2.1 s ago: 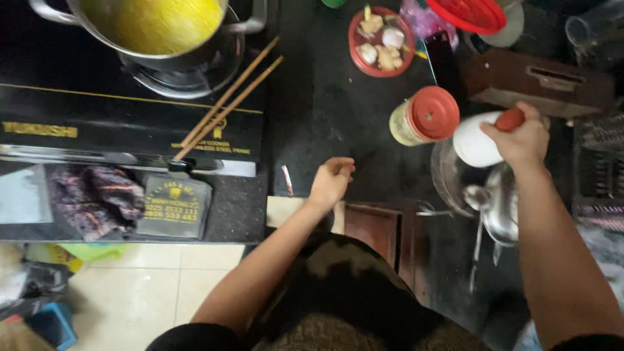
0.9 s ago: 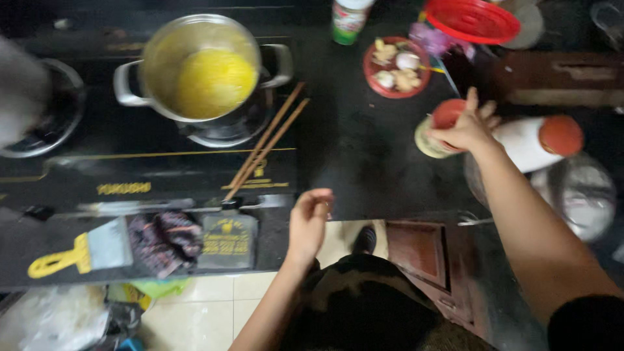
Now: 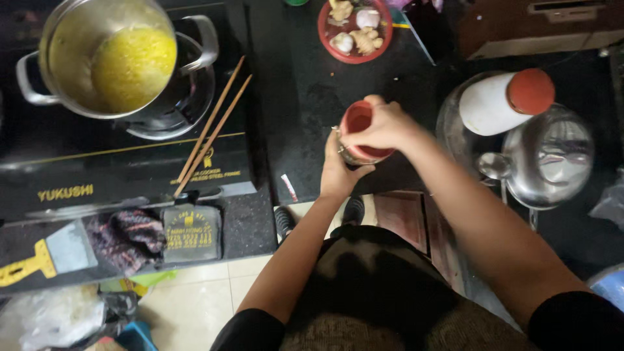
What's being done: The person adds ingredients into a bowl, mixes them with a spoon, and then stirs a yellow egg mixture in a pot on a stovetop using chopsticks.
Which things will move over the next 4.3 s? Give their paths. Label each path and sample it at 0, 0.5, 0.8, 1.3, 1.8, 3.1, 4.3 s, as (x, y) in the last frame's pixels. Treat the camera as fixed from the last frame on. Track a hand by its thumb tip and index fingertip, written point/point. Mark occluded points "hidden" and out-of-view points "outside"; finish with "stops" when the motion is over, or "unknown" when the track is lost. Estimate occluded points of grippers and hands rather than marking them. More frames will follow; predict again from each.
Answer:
round red chopper lid: (365, 131) (397, 123) (408, 117) (430, 112) (423, 119) (294, 174) (311, 166)
white chopper blade shaft: hidden (350, 156) (350, 156) (350, 156) (350, 156) (356, 152) (383, 140)
black stove knob: (182, 199) (182, 199) (186, 203) (175, 203) (175, 210) (166, 210) (166, 210)
left hand: (373, 169)/(335, 127) (208, 212)/(219, 216) (165, 202)/(194, 211) (160, 204)/(187, 210) (152, 220)/(190, 215) (257, 179)/(273, 170) (272, 165)/(292, 157)
right hand: (347, 143)/(369, 100) (413, 117)/(387, 103) (456, 112)/(400, 89) (483, 106)/(423, 89) (474, 107)/(413, 90) (352, 156)/(355, 142) (401, 161)/(396, 155)

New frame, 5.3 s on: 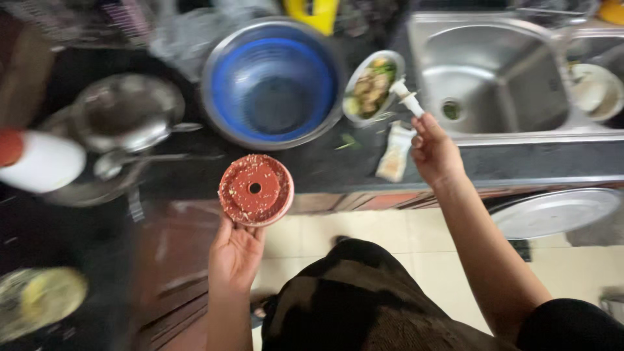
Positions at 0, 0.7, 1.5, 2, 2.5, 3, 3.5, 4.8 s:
round red chopper lid: (255, 189) (423, 121) (298, 148) outside outside outside outside outside
white chopper blade shaft: (407, 98) (581, 72) hidden hidden hidden hidden hidden hidden
left hand: (221, 211)/(231, 198) (391, 124)/(404, 119) (273, 170)/(281, 159) outside outside outside outside outside
right hand: (427, 117)/(422, 113) (580, 86)/(576, 90) (369, 165)/(363, 165) (174, 309)/(149, 325) outside outside outside outside

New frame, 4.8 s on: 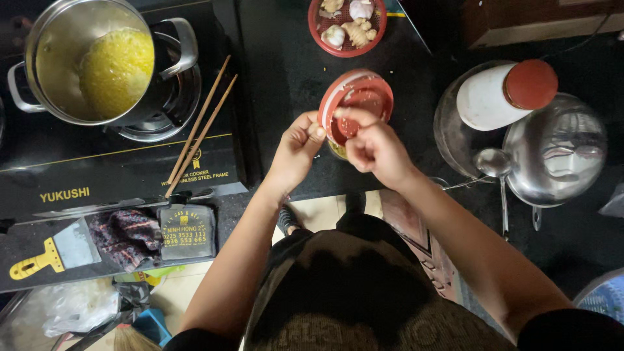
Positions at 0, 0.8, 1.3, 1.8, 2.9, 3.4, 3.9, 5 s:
round red chopper lid: (356, 106) (348, 107) (346, 105) (347, 107) (357, 105) (313, 97) (304, 118) (322, 153)
left hand: (325, 129)/(333, 120) (325, 130)/(331, 119) (321, 127)/(326, 119) (319, 128)/(325, 121) (333, 137)/(338, 134) (308, 128)/(308, 123) (291, 142)/(299, 138) (286, 173)/(296, 167)
right hand: (369, 127)/(344, 109) (358, 139)/(350, 108) (374, 139)/(365, 118) (378, 128)/(367, 102) (367, 150)/(363, 143) (363, 166)/(366, 140) (365, 164)/(368, 157) (378, 171)/(355, 169)

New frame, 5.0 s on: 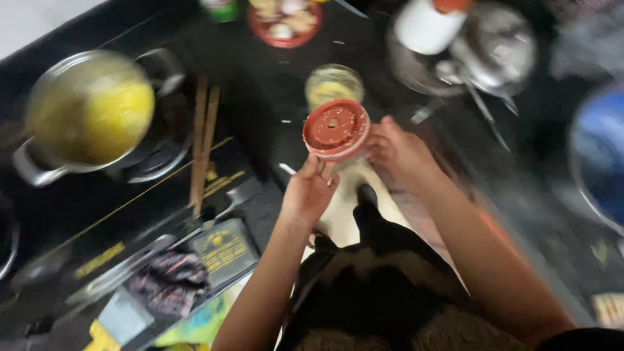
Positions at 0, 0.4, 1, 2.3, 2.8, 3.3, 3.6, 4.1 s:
round red chopper lid: (336, 129) (511, 193) outside hidden hidden hidden hidden hidden
pair of wooden chopsticks: (204, 144) (204, 144) (204, 144) (204, 144) (204, 144) (204, 144) (224, 118) hidden
dark purple patterned cloth: (169, 283) hidden hidden (213, 275) (159, 295) (175, 288) (197, 262) (197, 262)
left hand: (312, 158)/(318, 150) (434, 204)/(436, 201) (504, 249)/(503, 241) (222, 279)/(199, 267) (161, 291)/(166, 283) (171, 282)/(165, 296) (141, 253)/(100, 266) (102, 211)/(87, 206)
right hand: (388, 123)/(368, 132) (527, 229)/(515, 224) outside (248, 294)/(240, 268) (174, 295)/(167, 288) (218, 235)/(184, 217) (245, 169)/(226, 173) unknown

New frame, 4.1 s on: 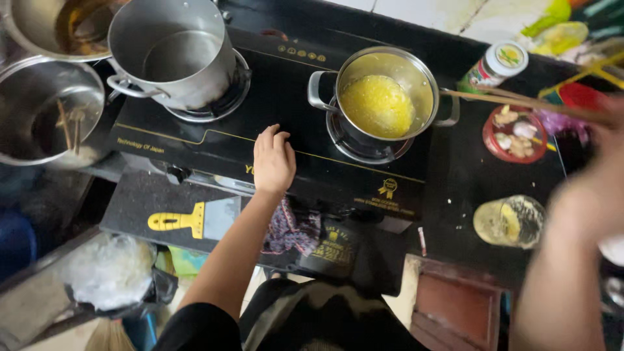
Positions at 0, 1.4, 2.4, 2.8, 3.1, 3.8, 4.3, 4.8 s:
pair of wooden chopsticks: hidden (401, 116) (409, 97) (413, 121) (417, 113) (462, 107) (446, 112) (415, 109)

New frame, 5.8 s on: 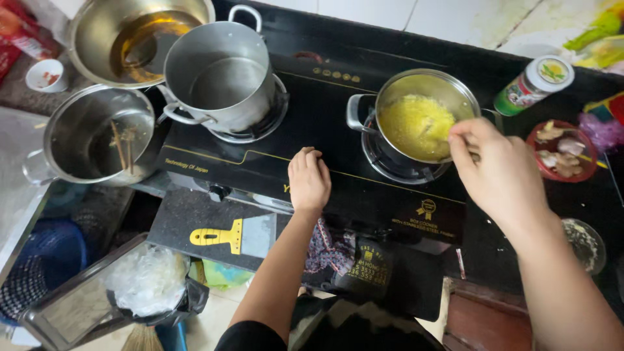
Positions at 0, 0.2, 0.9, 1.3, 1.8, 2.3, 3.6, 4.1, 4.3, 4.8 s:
pair of wooden chopsticks: (450, 142) (434, 116) (463, 147) (442, 144) (455, 154) (467, 156) (450, 155) (460, 160) (505, 147) (490, 155)
right hand: (449, 139)/(452, 132) (444, 129)/(445, 121) (468, 137)/(470, 129) (453, 144)/(454, 136) (462, 145)/(465, 138) (477, 149)/(477, 137) (463, 163)/(462, 154) (487, 159)/(487, 148) (519, 139)/(523, 127) (502, 143)/(507, 127)

